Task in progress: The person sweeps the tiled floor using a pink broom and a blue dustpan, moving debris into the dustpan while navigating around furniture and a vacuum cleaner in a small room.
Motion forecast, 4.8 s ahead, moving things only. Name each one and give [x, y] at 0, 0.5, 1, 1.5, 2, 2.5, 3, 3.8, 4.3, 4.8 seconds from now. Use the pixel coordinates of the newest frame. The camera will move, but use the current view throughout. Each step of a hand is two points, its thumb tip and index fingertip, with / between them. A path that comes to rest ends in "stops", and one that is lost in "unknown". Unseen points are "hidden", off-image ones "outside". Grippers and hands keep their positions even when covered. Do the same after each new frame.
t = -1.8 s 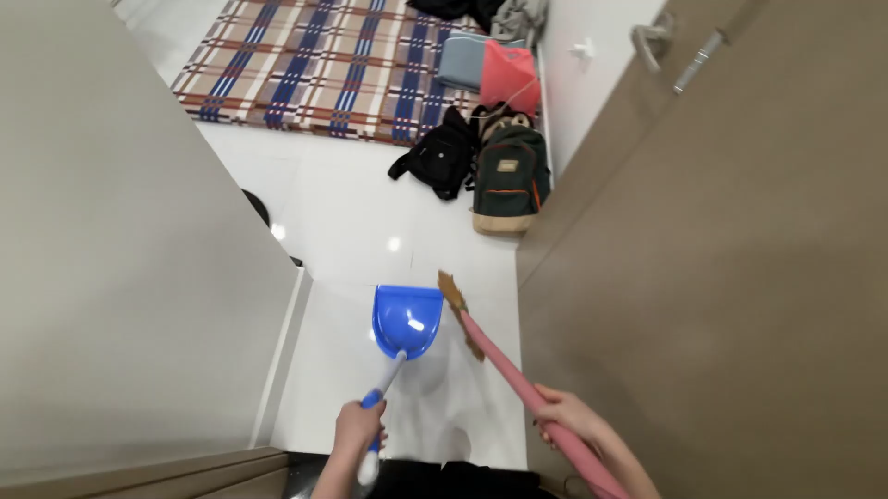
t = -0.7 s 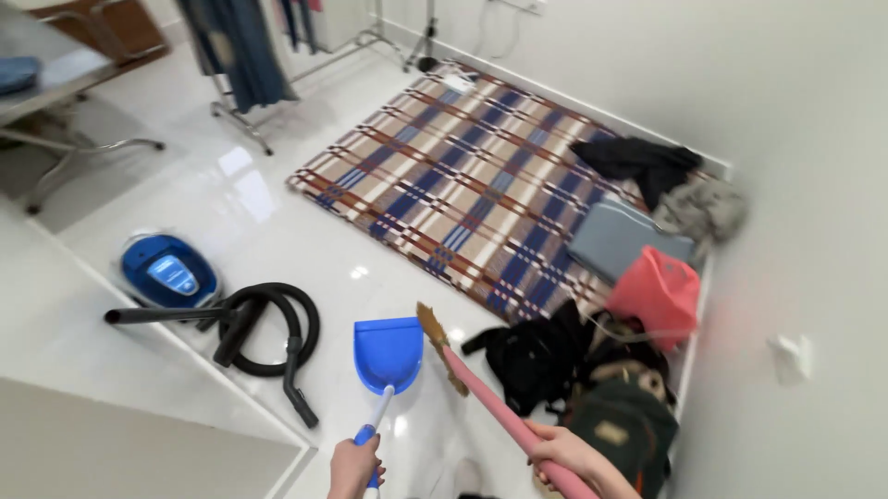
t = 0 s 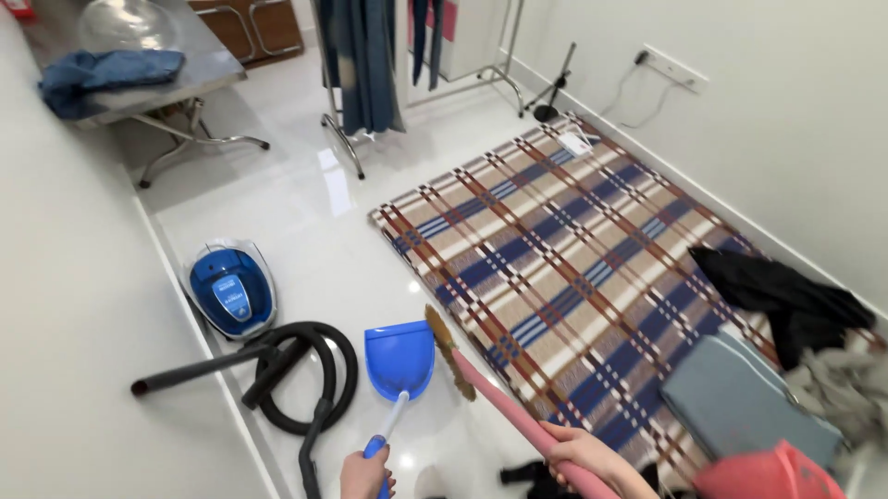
pink broom: [497, 396] [446, 239] [382, 137] [323, 63] [289, 10] outside outside outside outside outside
blue long-handled dustpan: [401, 380] [368, 248] [319, 162] [266, 78] [256, 38] outside outside outside outside outside
left hand: [382, 440]/[382, 462] [366, 299]/[370, 314] [320, 201]/[324, 211] [264, 106]/[265, 115] [254, 57]/[256, 66] [241, 13]/[242, 19] outside/[253, 4] outside outside outside
right hand: [550, 463]/[532, 422] [482, 262]/[473, 259] [404, 147]/[394, 153] [340, 64]/[343, 70] [303, 13]/[301, 21] outside outside outside outside outside

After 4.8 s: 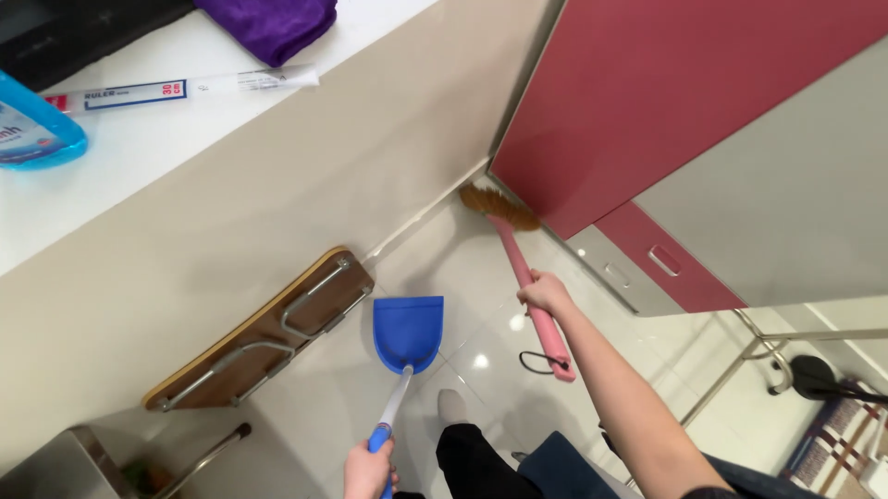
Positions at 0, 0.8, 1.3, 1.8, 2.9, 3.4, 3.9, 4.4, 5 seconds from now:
pink broom: [519, 265] [498, 281] [514, 324] [517, 249] [495, 304] [507, 263] [483, 275] [479, 349] [465, 319]
blue long-handled dustpan: [408, 353] [382, 356] [374, 368] [372, 362] [367, 375] [368, 371] [366, 367] [364, 367] [362, 375]
left hand: [390, 437]/[389, 450] [371, 428]/[371, 441] [368, 431]/[370, 441] [368, 425]/[371, 435] [361, 435]/[362, 448] [360, 432]/[362, 444] [357, 432]/[360, 445] stops
right hand: [523, 299]/[522, 280] [506, 329]/[512, 297] [554, 377]/[540, 330] [525, 279]/[519, 266] [501, 338]/[503, 330] [504, 284]/[506, 285] [484, 302]/[485, 289] [501, 386]/[494, 348] [478, 350]/[476, 314]

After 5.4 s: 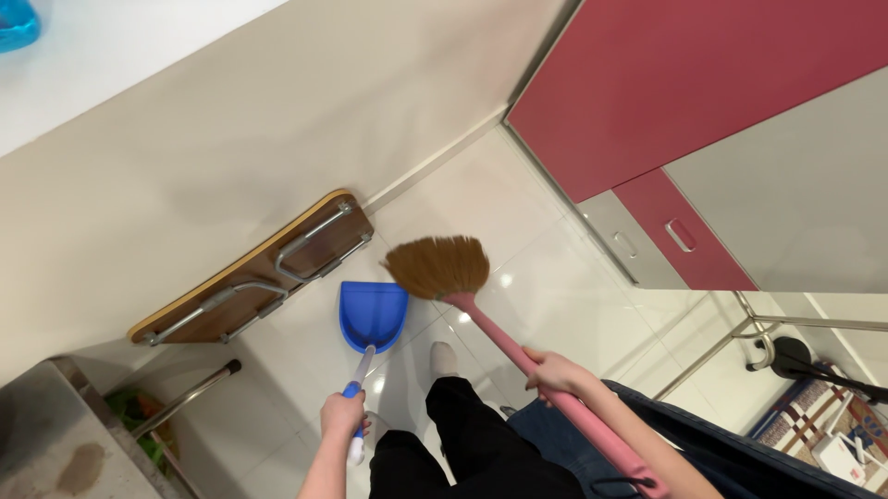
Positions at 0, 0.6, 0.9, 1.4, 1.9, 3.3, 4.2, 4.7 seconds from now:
pink broom: [512, 349] [523, 269] [521, 297] [567, 335] [549, 233] [576, 316] [642, 349] [601, 395]
blue long-handled dustpan: [372, 335] [386, 326] [394, 322] [413, 301] [423, 271] [472, 278] [525, 279] [534, 291]
left hand: [360, 393]/[361, 403] [369, 378]/[367, 391] [377, 373]/[374, 387] [378, 343]/[372, 353] [375, 322]/[368, 335] [425, 315]/[414, 327] [477, 302]/[463, 307] [490, 309]/[476, 315]
right hand: [529, 385]/[520, 347] [528, 300]/[525, 266] [529, 327]/[523, 294] [574, 371]/[574, 333] [540, 250]/[555, 235] [566, 342]/[581, 327] [622, 370]/[641, 361] [591, 433]/[601, 414]

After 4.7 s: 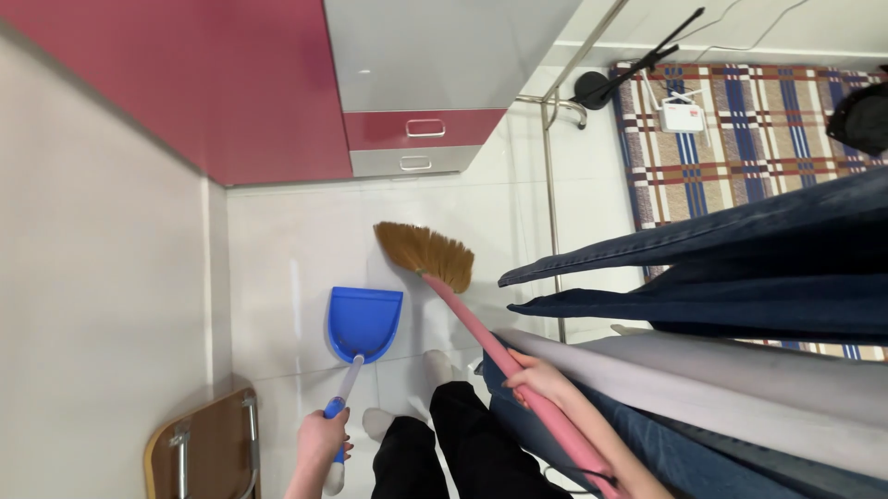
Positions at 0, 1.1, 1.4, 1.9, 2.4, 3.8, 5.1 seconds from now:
pink broom: [488, 342] [528, 172] [510, 230] [452, 343] [494, 327] [428, 363] [372, 372]
blue long-handled dustpan: [361, 345] [400, 279] [383, 289] [349, 336] [311, 382] [290, 422] [285, 433]
left hand: [343, 410]/[342, 423] [382, 351]/[379, 364] [369, 359]/[367, 371] [332, 415]/[332, 426] [301, 456]/[302, 470] outside outside
right hand: [505, 386]/[505, 349] [519, 190]/[524, 185] [507, 250]/[513, 235] [466, 384]/[466, 344] [514, 373]/[511, 328] [444, 391]/[425, 358] [386, 419]/[391, 368]

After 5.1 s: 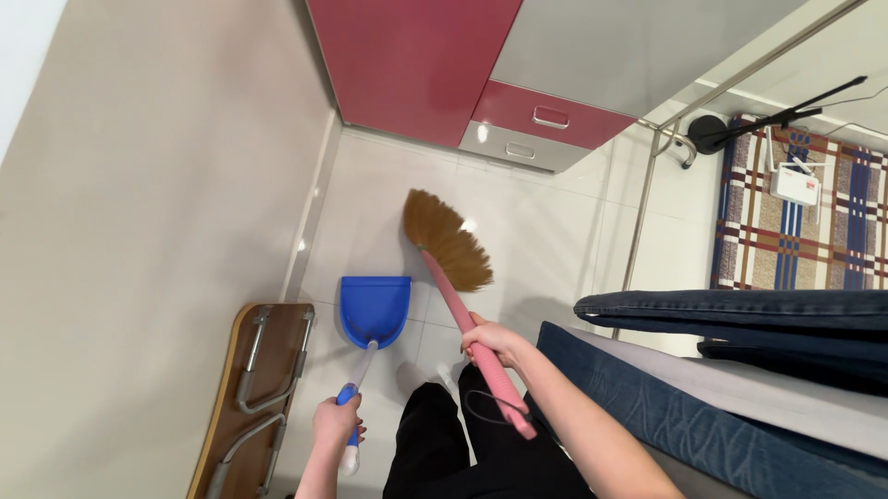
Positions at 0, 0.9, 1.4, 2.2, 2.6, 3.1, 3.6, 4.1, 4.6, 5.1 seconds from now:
pink broom: [458, 308] [459, 245] [479, 317] [471, 292] [419, 337] [479, 452] [476, 421] outside outside outside
blue long-handled dustpan: [373, 331] [344, 372] [376, 433] [389, 489] outside outside outside outside outside outside
left hand: [355, 395]/[355, 407] [349, 449]/[354, 458] [401, 497]/outside outside outside outside outside outside outside outside
right hand: [464, 350]/[471, 313] [471, 274]/[464, 258] [511, 355]/[488, 310] [503, 314]/[472, 278] [454, 357]/[426, 322] [528, 466]/[484, 430] [518, 444]/[481, 398] outside/[452, 483] outside outside

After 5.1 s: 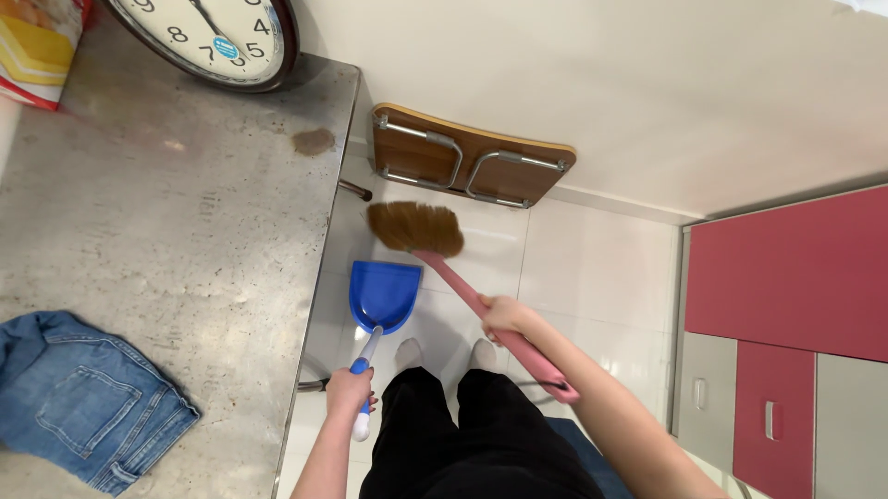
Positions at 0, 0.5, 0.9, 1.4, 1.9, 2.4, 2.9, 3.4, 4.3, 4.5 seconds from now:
pink broom: [468, 295] [537, 323] [463, 283] [539, 325] [553, 338] [461, 301] [381, 268] [475, 279] [500, 305] [457, 291]
left hand: [368, 371]/[367, 380] [371, 376]/[370, 384] [373, 379]/[370, 388] [372, 383]/[372, 392] [373, 385]/[370, 394] [356, 391]/[356, 408] [354, 395]/[355, 416] [359, 389]/[357, 403] [351, 381]/[349, 392] [348, 383]/[345, 394]
right hand: [495, 334]/[479, 296] [562, 356]/[539, 314] [488, 315]/[469, 283] [562, 356]/[549, 325] [570, 369]/[559, 358] [481, 323]/[461, 301] [390, 286]/[382, 273] [494, 305]/[488, 283] [522, 338]/[500, 305] [473, 320]/[467, 290]

